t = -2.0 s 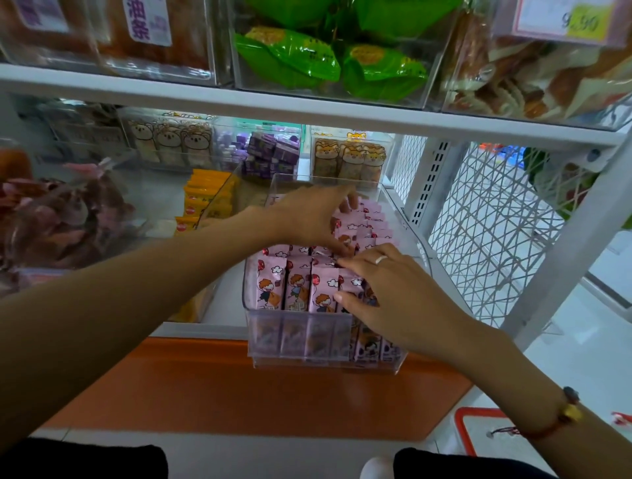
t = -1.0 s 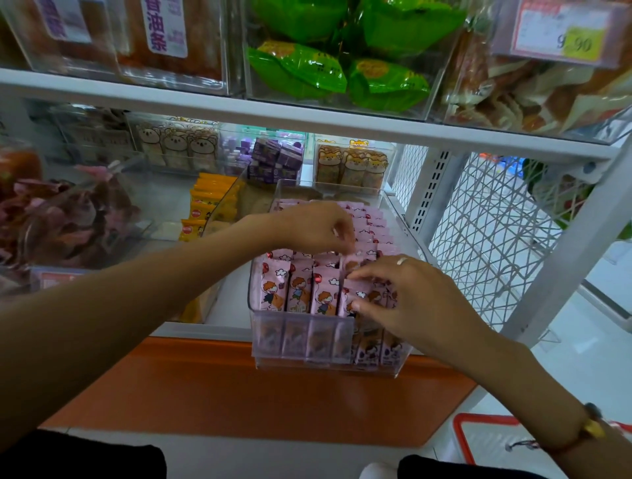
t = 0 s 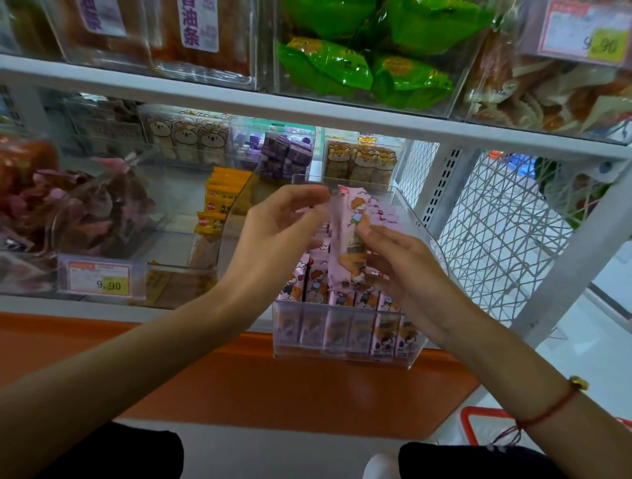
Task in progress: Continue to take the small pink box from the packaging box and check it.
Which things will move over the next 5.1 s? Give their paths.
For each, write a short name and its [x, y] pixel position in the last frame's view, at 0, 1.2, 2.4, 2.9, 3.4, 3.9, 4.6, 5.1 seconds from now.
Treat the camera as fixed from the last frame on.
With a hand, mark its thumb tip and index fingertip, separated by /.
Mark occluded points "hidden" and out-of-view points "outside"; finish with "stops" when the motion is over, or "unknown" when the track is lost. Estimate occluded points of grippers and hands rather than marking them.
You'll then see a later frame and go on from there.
small pink cartoon snack pack: [352, 237] [363, 248] [354, 221] [362, 222] [361, 186] [345, 218] [364, 237] [367, 260]
left hand: [327, 208]/[333, 187] [362, 233]/[362, 241] [363, 228]/[351, 199] [350, 244]/[352, 198] [355, 218]/[351, 194] [336, 206]/[332, 182] [375, 226]/[375, 194] [373, 258]/[372, 258]
right hand: [355, 230]/[342, 229] [373, 224]/[366, 219] [391, 213]/[364, 225] [378, 247]/[377, 207] [367, 240]/[368, 197] [373, 246]/[366, 213] [357, 283]/[358, 253] [359, 283]/[363, 255]

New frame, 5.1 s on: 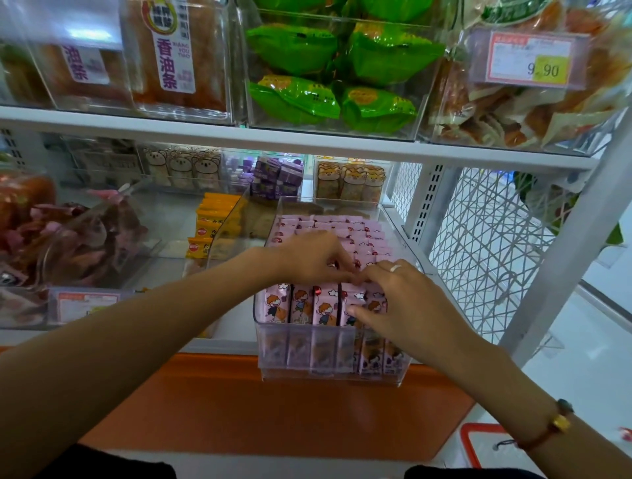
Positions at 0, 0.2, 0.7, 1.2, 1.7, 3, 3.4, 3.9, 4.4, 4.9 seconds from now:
small pink cartoon snack pack: [349, 329] [349, 329] [348, 326] [346, 239] [340, 261] [335, 268] [328, 257] [340, 266] [339, 259] [372, 271]
left hand: [357, 275]/[357, 275] [359, 259]/[358, 261] [358, 291]/[359, 276] [346, 216]/[341, 183] [350, 301]/[338, 255] [337, 278]/[331, 242] [340, 283]/[349, 245] [348, 291]/[343, 243] [329, 269]/[335, 245] [342, 302]/[344, 262]
right hand: [340, 301]/[345, 273] [360, 281]/[351, 255] [368, 300]/[361, 287] [340, 256]/[343, 222] [336, 267]/[336, 260] [350, 262]/[354, 216] [331, 269]/[348, 226] [335, 258]/[350, 245] [335, 286]/[349, 209] [377, 253]/[388, 228]

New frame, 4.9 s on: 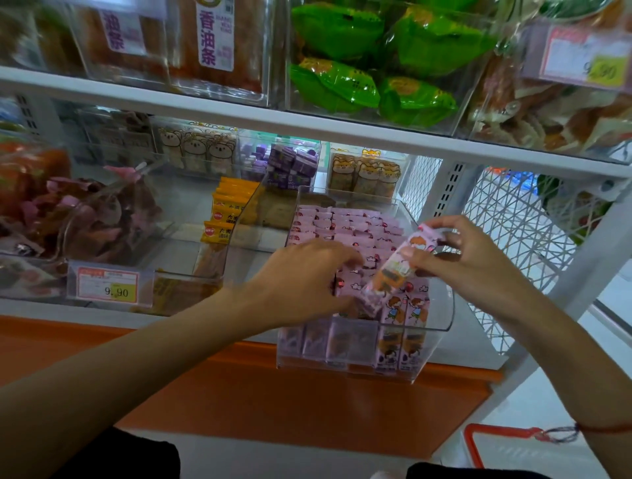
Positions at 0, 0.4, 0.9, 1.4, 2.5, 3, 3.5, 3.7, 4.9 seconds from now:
small pink cartoon snack pack: [400, 267] [371, 300] [366, 328] stops
small pink cartoon snack pack: hidden hidden hidden [364, 217] [366, 190] [355, 248] [376, 239] [388, 232] [378, 252]
left hand: [365, 296]/[368, 256] [354, 298]/[370, 264] [356, 296]/[371, 260] [366, 210]/[376, 202] [354, 164]/[356, 167] [345, 196]/[346, 196] [397, 283]/[363, 217] [385, 268]/[377, 227] [376, 245]/[377, 239]
right hand: [404, 249]/[416, 224] [361, 293]/[364, 262] [365, 296]/[353, 272] [437, 273]/[437, 249] [429, 255]/[438, 236] [367, 252]/[354, 241] [383, 243]/[368, 243] [393, 244]/[376, 248] [394, 247]/[385, 226]

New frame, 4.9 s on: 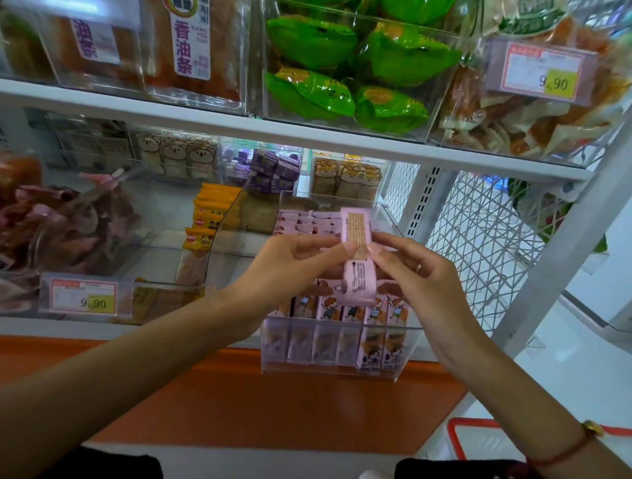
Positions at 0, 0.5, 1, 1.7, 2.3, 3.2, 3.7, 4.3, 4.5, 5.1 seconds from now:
small pink cartoon snack pack: [357, 255] [357, 240] [352, 247] [363, 237] [338, 193] [352, 221] hidden hidden hidden hidden
small pink cartoon snack pack: hidden hidden hidden hidden hidden hidden [354, 232] [346, 193] [351, 224] [361, 253]
left hand: [355, 248]/[356, 242] [349, 259]/[359, 230] [355, 252]/[346, 210] [350, 240]/[343, 215] [334, 191]/[328, 167] [360, 213]/[355, 215] [361, 224]/[356, 221] [334, 162]/[336, 163] [336, 179]/[336, 183] [352, 259]/[351, 225]
right hand: [372, 250]/[364, 229] [362, 264]/[364, 228] [364, 265]/[353, 230] [392, 241]/[378, 234] [355, 307]/[347, 272] [355, 304]/[344, 268] [360, 306]/[345, 277] [359, 304]/[345, 274] [370, 269]/[370, 231] [359, 253]/[351, 246]

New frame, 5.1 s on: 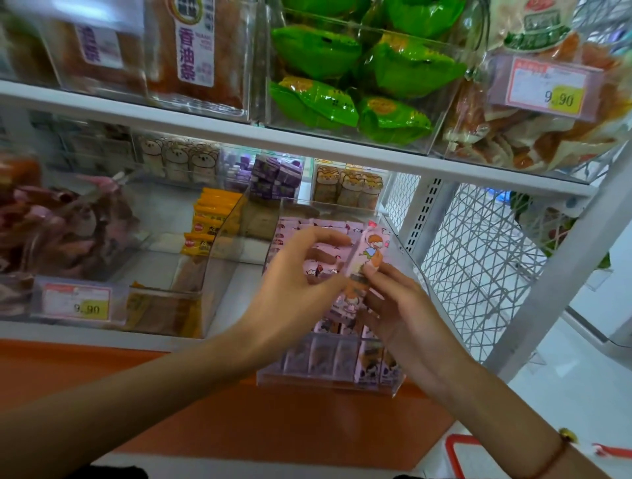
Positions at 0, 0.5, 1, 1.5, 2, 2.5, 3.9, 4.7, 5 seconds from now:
small pink cartoon snack pack: [361, 265] [380, 262] [371, 260] [361, 265] [364, 267] [360, 281] [351, 218] [354, 238] hidden
left hand: [351, 271]/[351, 236] [360, 274]/[367, 246] [364, 278]/[357, 252] [359, 290]/[354, 256] [363, 275]/[350, 268] [381, 296]/[369, 257] [359, 218]/[350, 216] [361, 235]/[349, 239] [355, 241]/[354, 237]
right hand: [359, 265]/[351, 258] [387, 259]/[370, 243] [377, 261]/[371, 241] [360, 284]/[371, 240] [381, 272]/[388, 235] [373, 264]/[383, 247] [408, 281]/[407, 252] stops

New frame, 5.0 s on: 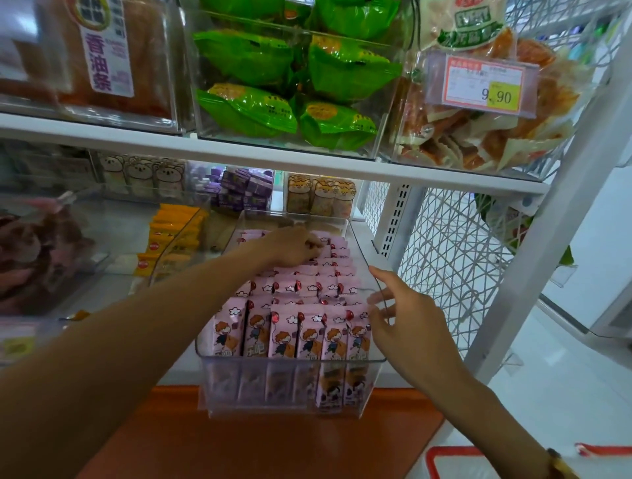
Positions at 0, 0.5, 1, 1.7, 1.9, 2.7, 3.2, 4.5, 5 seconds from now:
small pink cartoon snack pack: hidden [317, 246] [287, 254] [280, 265] [279, 269] [279, 262] [284, 269] [271, 267] [273, 266]
left hand: [320, 250]/[321, 247] [320, 234]/[317, 234] [258, 206]/[262, 212] [273, 295]/[274, 240] [282, 305]/[275, 242] [271, 277]/[275, 247] [278, 282]/[279, 253] [257, 265]/[250, 235] [263, 270]/[262, 253]
right hand: [368, 296]/[366, 258] [354, 293]/[363, 258] [310, 272]/[313, 240] [274, 273]/[273, 264] [268, 284]/[278, 268] [284, 262]/[285, 243] [284, 272]/[291, 252] [272, 307]/[293, 263] [303, 287]/[310, 242]

